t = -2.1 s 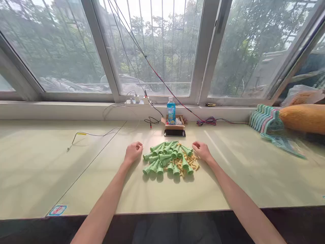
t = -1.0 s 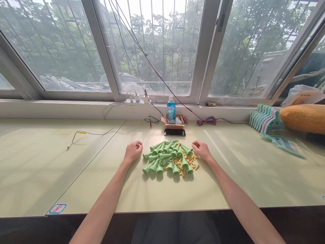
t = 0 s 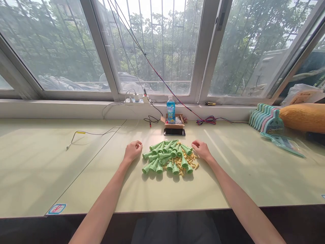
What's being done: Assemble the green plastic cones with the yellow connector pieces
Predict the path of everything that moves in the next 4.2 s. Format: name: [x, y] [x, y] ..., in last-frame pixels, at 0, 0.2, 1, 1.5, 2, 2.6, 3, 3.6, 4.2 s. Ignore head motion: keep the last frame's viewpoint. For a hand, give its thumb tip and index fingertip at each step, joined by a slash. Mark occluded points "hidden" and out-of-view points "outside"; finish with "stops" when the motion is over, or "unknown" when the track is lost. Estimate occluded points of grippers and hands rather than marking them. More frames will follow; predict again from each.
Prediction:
left hand: [142, 146]/[142, 146] [142, 146]/[142, 146] [142, 146]/[143, 147] [142, 146]/[143, 147] [142, 146]/[143, 147] [142, 146]/[143, 147] [154, 148]/[152, 155] [183, 174]/[178, 178] [191, 162]/[187, 165]
right hand: [192, 144]/[192, 146] [192, 144]/[191, 146] [192, 145]/[191, 146] [192, 145]/[191, 147] [192, 144]/[191, 146] [192, 145]/[191, 146] [183, 137]/[181, 140] [169, 136]/[164, 141] [169, 139]/[165, 142]

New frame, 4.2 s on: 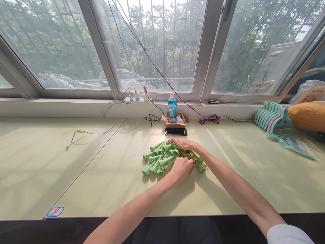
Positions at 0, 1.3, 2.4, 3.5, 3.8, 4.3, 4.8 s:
pile of green cones and yellow connectors: [171, 158] [170, 155] [174, 152] stops
left hand: [194, 164]/[189, 167] [179, 163]/[178, 164] [169, 154]/[166, 158] [179, 158]/[177, 161] [177, 155]/[175, 159] [178, 154]/[175, 158] [174, 152]/[174, 156]
right hand: [170, 139]/[166, 142] [160, 140]/[157, 142] [175, 161]/[173, 164] [186, 152]/[184, 152] [183, 157]/[184, 159] [183, 157]/[184, 161] [182, 162]/[180, 162]

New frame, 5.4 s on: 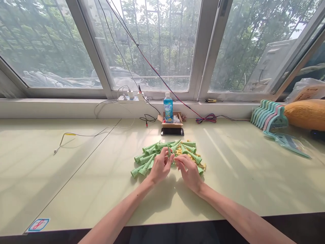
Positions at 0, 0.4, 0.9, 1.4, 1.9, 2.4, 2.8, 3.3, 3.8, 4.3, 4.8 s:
green plastic cone: [169, 155] [169, 154] [170, 154] [172, 157] [173, 158] [169, 154] [171, 156] [175, 160] [173, 156] [176, 157] [179, 159]
left hand: [175, 155]/[172, 154] [174, 155]/[173, 152] [173, 156]/[174, 153] [174, 158]/[175, 157] [175, 160]/[176, 159] [173, 154]/[172, 152] [174, 157]/[174, 156] [176, 163]/[179, 158] [174, 159]/[175, 155] [180, 168]/[180, 160] [171, 153]/[172, 154]
right hand: [179, 161]/[174, 162] [179, 161]/[173, 159] [179, 160]/[175, 159] [178, 161]/[175, 161] [178, 161]/[177, 164] [176, 163]/[174, 159] [177, 162]/[177, 166] [176, 162]/[180, 169] [177, 161]/[178, 170] [177, 160]/[183, 170] [185, 157]/[185, 166]

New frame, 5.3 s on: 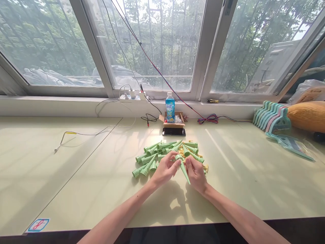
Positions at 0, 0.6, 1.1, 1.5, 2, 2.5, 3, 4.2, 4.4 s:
green plastic cone: [183, 168] [181, 166] [179, 161] [180, 162] [182, 166] [183, 162] [186, 158] stops
left hand: [181, 160]/[180, 157] [182, 163]/[181, 154] [175, 154]/[176, 176] [177, 158]/[176, 176] [181, 164]/[176, 177] [182, 170]/[187, 163] [177, 157]/[178, 159] [181, 165]/[182, 154] [176, 159]/[177, 164]

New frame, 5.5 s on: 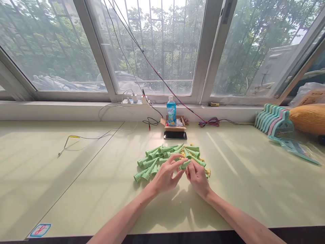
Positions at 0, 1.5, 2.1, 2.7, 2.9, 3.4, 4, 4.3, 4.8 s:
green plastic cone: [185, 165] [183, 164] [179, 168] [184, 165] [184, 165] [183, 170] [184, 166] [185, 163] [179, 167]
left hand: [183, 170]/[189, 160] [184, 171]/[186, 158] [177, 161]/[171, 175] [184, 173]/[188, 165] [184, 172]/[189, 161] [181, 163]/[173, 175] [184, 170]/[187, 161] [182, 168]/[186, 157] [179, 159]/[172, 171]

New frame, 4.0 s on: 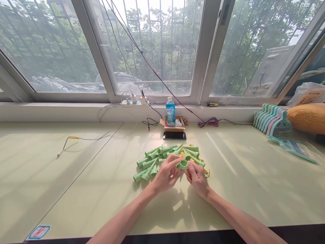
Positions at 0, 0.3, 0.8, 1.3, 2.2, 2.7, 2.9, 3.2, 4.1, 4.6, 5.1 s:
green plastic cone: [183, 167] [184, 163] [178, 167] [181, 161] [181, 168] [183, 170] [183, 166] [184, 161] [181, 165] [184, 163] [185, 160]
left hand: [183, 171]/[186, 161] [181, 168]/[185, 157] [178, 159]/[171, 172] [182, 167]/[181, 165] [181, 162]/[177, 177] [184, 169]/[179, 169] [184, 169]/[183, 168] [183, 166]/[182, 159] [179, 163]/[179, 173] [185, 173]/[186, 168] [184, 168]/[184, 161]
right hand: [188, 163]/[191, 175] [189, 161]/[191, 173] [184, 166]/[185, 175] [187, 163]/[188, 175] [186, 163]/[185, 173] [187, 162]/[190, 174] [188, 161]/[189, 175] [189, 160]/[189, 171] [187, 165]/[186, 172] [189, 161]/[191, 173] [189, 162]/[190, 173]

